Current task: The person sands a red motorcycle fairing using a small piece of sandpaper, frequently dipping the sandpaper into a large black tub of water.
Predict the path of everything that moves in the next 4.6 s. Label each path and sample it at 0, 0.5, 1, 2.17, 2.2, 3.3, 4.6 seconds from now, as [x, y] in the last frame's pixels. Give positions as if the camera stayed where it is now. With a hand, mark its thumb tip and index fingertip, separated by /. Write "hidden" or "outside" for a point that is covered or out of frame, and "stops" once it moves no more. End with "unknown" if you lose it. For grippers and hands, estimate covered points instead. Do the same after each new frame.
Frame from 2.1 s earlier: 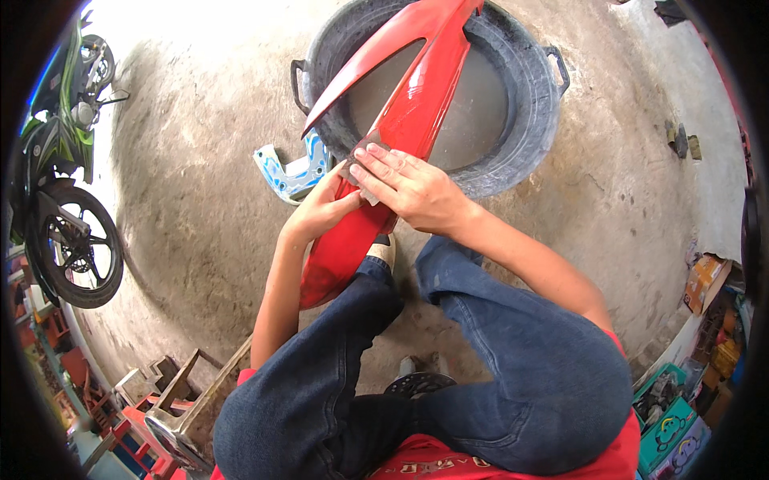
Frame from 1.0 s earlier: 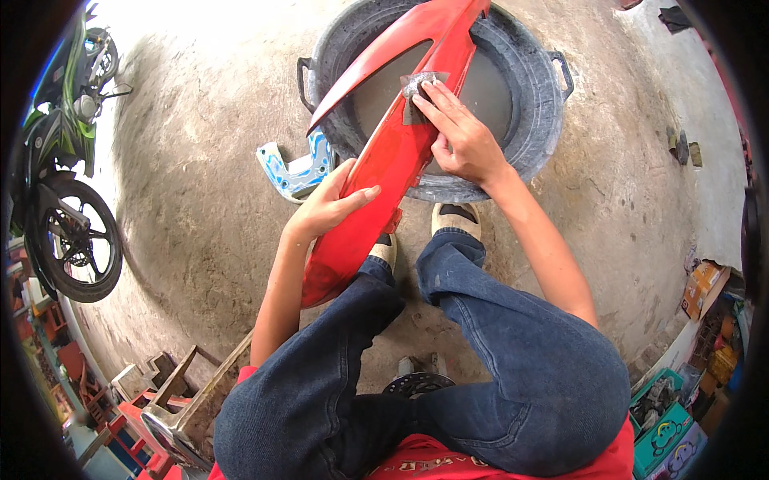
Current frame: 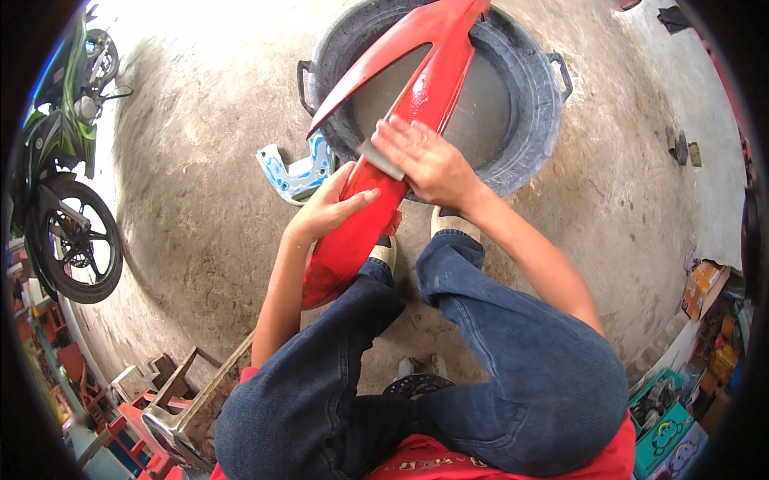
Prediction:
small gray sandpaper piece: [383, 154] [420, 105] [445, 64] [418, 76] [408, 100] [421, 97] [375, 151]
left hand: [378, 191]/[379, 164] [378, 191]/[379, 164] [377, 190]/[377, 164] [370, 192]/[370, 162] [371, 192]/[372, 163] [378, 191]/[378, 162] [352, 192]/[349, 198]
right hand: [409, 150]/[382, 124] [434, 120]/[415, 95] [447, 91]/[442, 63] [432, 102]/[420, 73] [424, 121]/[408, 93] [437, 126]/[422, 99] [407, 165]/[383, 136]

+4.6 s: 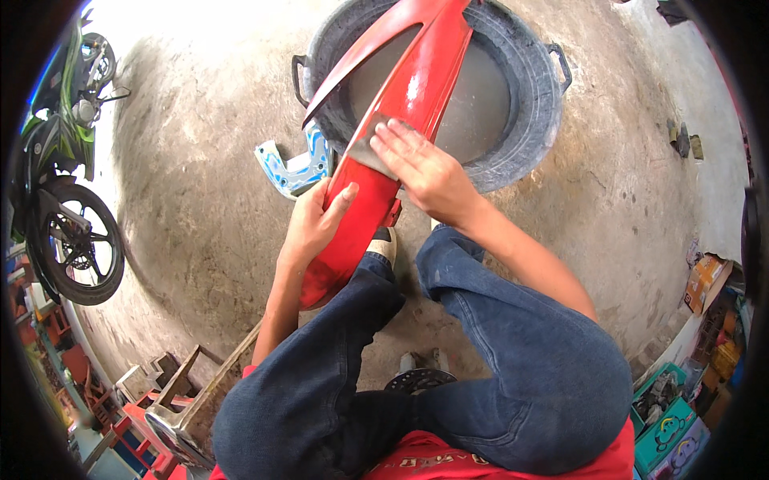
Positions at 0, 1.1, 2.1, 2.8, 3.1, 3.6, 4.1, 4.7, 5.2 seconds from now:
red motorcycle fairing: [395, 118] [446, 111] [452, 104] [448, 100] [453, 100] [449, 95] [452, 94] [461, 95] [447, 98]
small gray sandpaper piece: [375, 144] [432, 106] [431, 84] [467, 71] [479, 59] [399, 123] [419, 86] [505, 64] [412, 124]
left hand: [353, 185]/[350, 192] [389, 109]/[390, 119] [415, 92]/[413, 97] [392, 114]/[390, 118] [390, 115]/[388, 117] [383, 120]/[384, 115] [385, 119]/[384, 115] [390, 115]/[390, 115] [378, 120]/[379, 115]
right hand: [407, 158]/[383, 129] [454, 130]/[441, 98] [450, 112]/[437, 80] [481, 97]/[472, 66] [482, 93]/[472, 62] [438, 125]/[423, 97] [445, 109]/[430, 81] [517, 89]/[510, 62] [446, 132]/[434, 101]

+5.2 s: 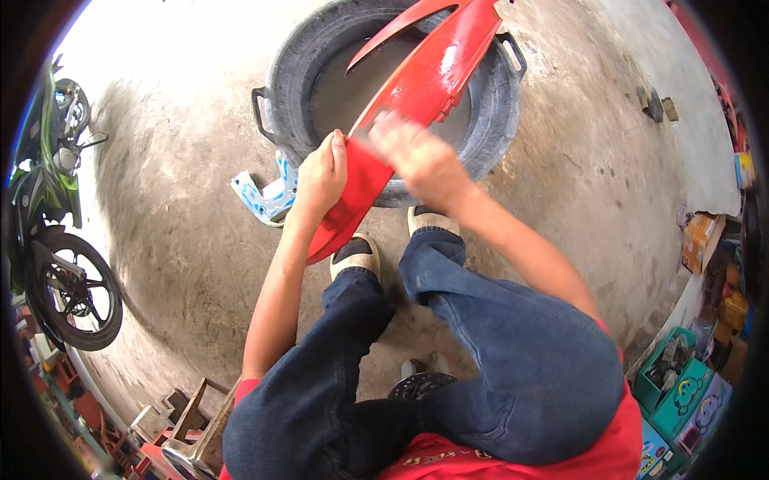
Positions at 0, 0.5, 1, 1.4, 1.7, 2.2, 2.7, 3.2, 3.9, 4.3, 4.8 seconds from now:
small gray sandpaper piece: [373, 138] [369, 146] [407, 75] [373, 119] [371, 145] [369, 133] [407, 92] [364, 145] [391, 108] [375, 126] [380, 116]
right hand: [407, 140]/[390, 112] [401, 145]/[383, 120] [423, 102]/[409, 75] [402, 136]/[382, 110] [412, 146]/[389, 120] [392, 149]/[372, 120] [429, 109]/[412, 76] [403, 142]/[378, 116] [420, 117]/[407, 86] [406, 135]/[386, 105] [405, 132]/[384, 104]

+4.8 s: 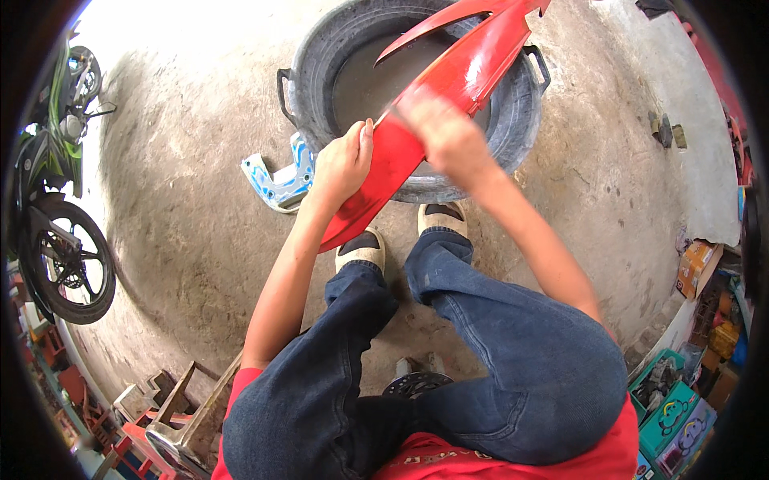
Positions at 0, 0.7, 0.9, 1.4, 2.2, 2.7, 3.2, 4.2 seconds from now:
small gray sandpaper piece: [402, 113] [396, 121] [430, 81] [385, 154] [387, 144] [460, 68] [409, 106] [465, 77]
right hand: [425, 131]/[408, 101] [428, 127]/[410, 97] [447, 107]/[437, 74] [410, 162]/[392, 131] [420, 153]/[402, 126] [457, 103]/[449, 72] [440, 116]/[432, 86] [464, 114]/[457, 83]

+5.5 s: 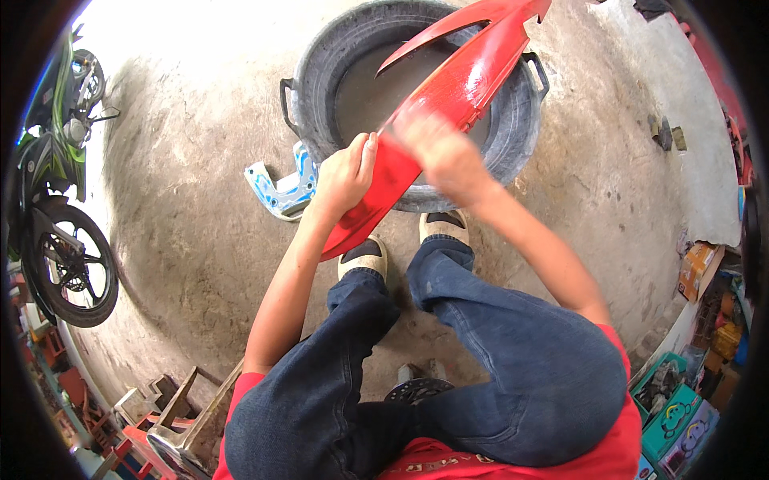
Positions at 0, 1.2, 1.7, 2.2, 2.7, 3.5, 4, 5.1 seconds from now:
red motorcycle fairing: [434, 106] [430, 111] [429, 112] [430, 107] [461, 90] [445, 91] [451, 85] [441, 92]
small gray sandpaper piece: [395, 132] [379, 183] [379, 180] [400, 140] [401, 128] [443, 71] [416, 86] [384, 144]
left hand: [373, 146]/[370, 139] [371, 145]/[368, 137] [369, 147]/[369, 139] [338, 218]/[329, 229] [353, 190]/[344, 209] [367, 162]/[356, 181] [359, 164]/[354, 180] [351, 166]/[354, 172]
right hand: [426, 139]/[411, 108] [401, 190]/[387, 158] [401, 194]/[388, 163] [425, 161]/[415, 128] [414, 168]/[399, 127] [451, 107]/[442, 74] [431, 119]/[421, 88] [411, 163]/[391, 135]

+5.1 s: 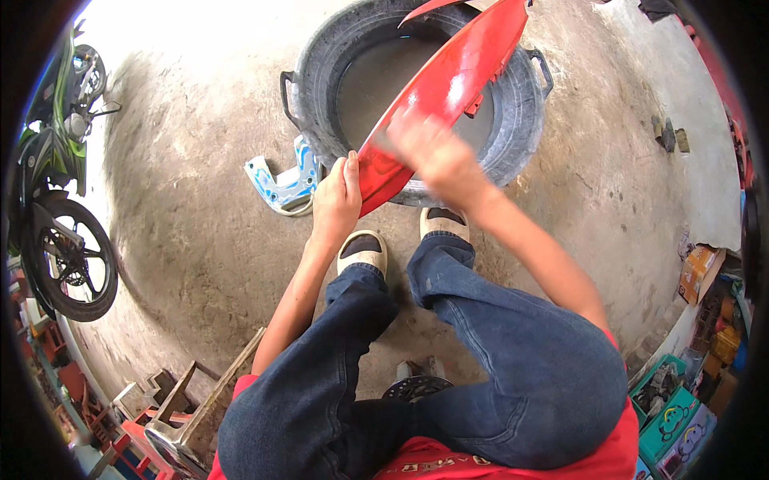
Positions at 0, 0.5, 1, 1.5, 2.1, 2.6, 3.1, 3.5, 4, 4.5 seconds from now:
small gray sandpaper piece: [386, 138] [448, 59] [410, 85] [381, 143] [392, 141] [415, 98] [416, 117] [396, 131] [384, 144] [419, 103]
right hand: [412, 158]/[393, 129] [444, 101]/[435, 70] [433, 118]/[425, 82] [418, 140]/[397, 109] [416, 151]/[398, 119] [447, 116]/[435, 81] [448, 119]/[436, 88] [416, 153]/[403, 120] [394, 171]/[386, 137] [426, 131]/[417, 100]

